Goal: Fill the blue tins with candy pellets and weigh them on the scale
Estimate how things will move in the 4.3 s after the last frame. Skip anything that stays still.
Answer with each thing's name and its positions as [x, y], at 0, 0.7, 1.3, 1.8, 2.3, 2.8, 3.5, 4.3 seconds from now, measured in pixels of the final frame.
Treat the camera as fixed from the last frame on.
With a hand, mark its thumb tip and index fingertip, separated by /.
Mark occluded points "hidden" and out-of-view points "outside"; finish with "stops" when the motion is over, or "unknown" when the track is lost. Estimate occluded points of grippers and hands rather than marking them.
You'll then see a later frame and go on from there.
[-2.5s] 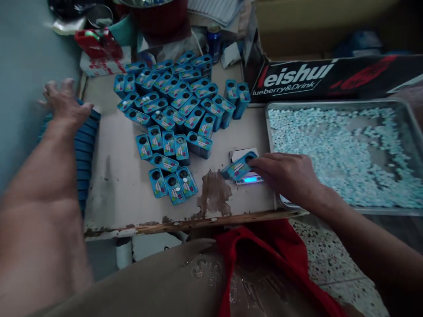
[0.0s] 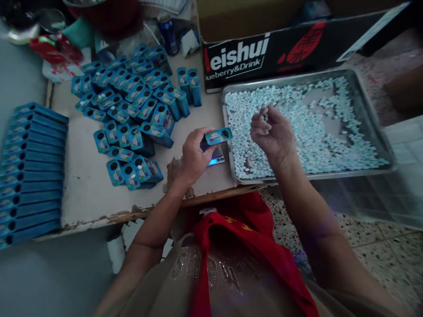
blue candy tin: [217, 138] [221, 131] [203, 145] [203, 145] [203, 145] [223, 130] [215, 129] [214, 130]
handful of candy pellets: [266, 115] [284, 108] [262, 137] [243, 132] [243, 131] hidden hidden hidden
left hand: [217, 143]/[213, 131] [223, 136]/[216, 124] [189, 160]/[179, 145] [179, 164]/[169, 142] [197, 153]/[178, 135] [223, 139]/[234, 134] [222, 143]/[232, 135] [212, 136]/[219, 128]
right hand: [267, 97]/[265, 114] [289, 72]/[281, 101] [250, 130]/[249, 132] [234, 131]/[235, 126] [237, 127]/[228, 124] [244, 129]/[242, 131] [233, 136]/[236, 130] [229, 135]/[229, 127]

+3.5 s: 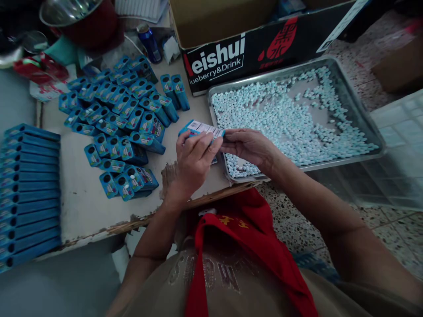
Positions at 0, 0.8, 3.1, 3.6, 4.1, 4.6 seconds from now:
blue candy tin: [202, 134] [202, 135] [31, 131] stops
blue candy tin: [147, 143] [147, 143] [152, 150] [196, 145] stops
left hand: [210, 147]/[220, 138] [201, 141]/[208, 132] [55, 131]/[23, 123] [84, 188]/[76, 177] [91, 211]/[44, 205] [145, 196]/[143, 186]
right hand: [221, 139]/[224, 133] [218, 138]/[217, 130] [152, 143]/[152, 149] [200, 145]/[203, 146] [255, 130]/[260, 122] [232, 148]/[228, 138]

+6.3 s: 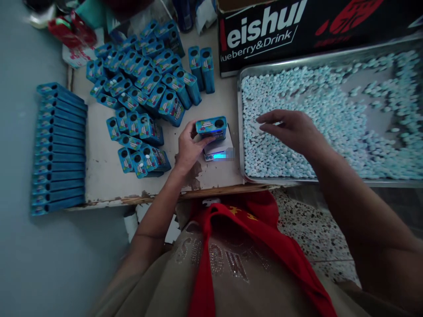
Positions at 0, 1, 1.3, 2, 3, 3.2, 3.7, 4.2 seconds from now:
blue candy tin: [211, 129] [224, 115] [209, 129] [208, 135] stops
handful of candy pellets: hidden [251, 130] [262, 128] [257, 126] [237, 116] hidden hidden hidden
left hand: [215, 138]/[204, 122] [227, 122]/[217, 107] [216, 136]/[203, 124] [189, 166]/[177, 148] [187, 154]/[175, 139] [194, 151]/[182, 136] [192, 151]/[183, 138] [187, 150]/[180, 136]
right hand: [258, 129]/[253, 125] [254, 120]/[252, 117] [254, 120]/[254, 115] [249, 117]/[248, 115] [218, 110]/[225, 105] [211, 123]/[217, 119] [211, 124]/[212, 119] [268, 108]/[270, 100]

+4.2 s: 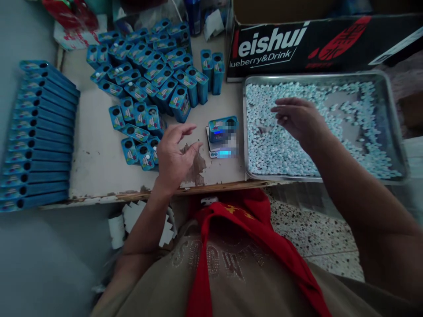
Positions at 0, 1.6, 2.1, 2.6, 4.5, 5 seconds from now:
blue candy tin: [223, 129] [36, 56] [50, 73] [68, 77] [55, 68] [55, 68]
left hand: [201, 141]/[197, 127] [36, 32]/[38, 48] [39, 51]/[44, 72] [83, 74]/[58, 68] [93, 79]/[79, 77] [115, 151]/[116, 144]

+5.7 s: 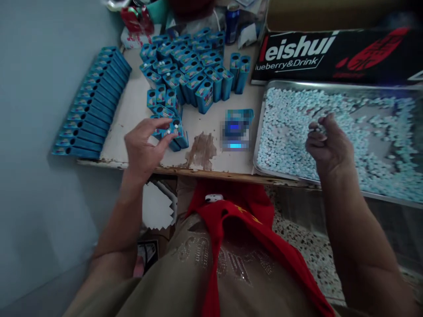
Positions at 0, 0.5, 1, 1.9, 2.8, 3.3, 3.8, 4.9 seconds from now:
blue candy tin: [239, 120] [238, 119] [235, 118] [294, 89] [232, 121] [201, 95] [144, 108] [236, 115]
handful of candy pellets: [321, 130] [306, 122] [302, 112] [278, 118] hidden hidden hidden [291, 125]
left hand: [177, 135]/[173, 121] [234, 129]/[223, 104] [239, 127]/[230, 110] [282, 96]/[290, 101] [241, 127]/[226, 118] [209, 106]/[193, 91] [164, 118]/[146, 101] [198, 110]/[190, 98]
right hand: [321, 116]/[321, 122] [306, 108]/[306, 114] [316, 86]/[300, 104] [287, 109]/[284, 108] unknown

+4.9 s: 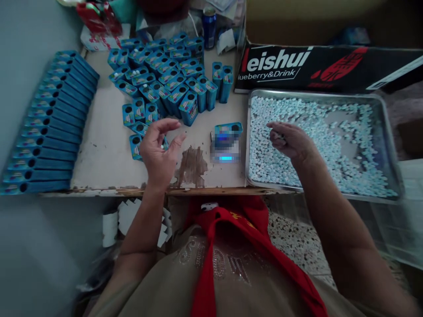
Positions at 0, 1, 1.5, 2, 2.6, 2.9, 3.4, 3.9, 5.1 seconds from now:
blue candy tin: [228, 133] [228, 133] [273, 122] [272, 127] [227, 131] [229, 134] [229, 134] [229, 134] [249, 126]
handful of candy pellets: [279, 138] hidden hidden hidden [275, 138] [273, 138] [281, 131] [276, 122] [257, 141]
left hand: [189, 137]/[178, 124] [220, 140]/[204, 120] [269, 128]/[277, 129] [266, 127]/[274, 129] [229, 137]/[218, 125] [219, 143]/[206, 122] [199, 137]/[199, 127] [220, 130]/[215, 111] [247, 129]/[260, 125]
right hand: [270, 128]/[271, 125] [239, 113]/[246, 114] [292, 116]/[278, 122] unknown

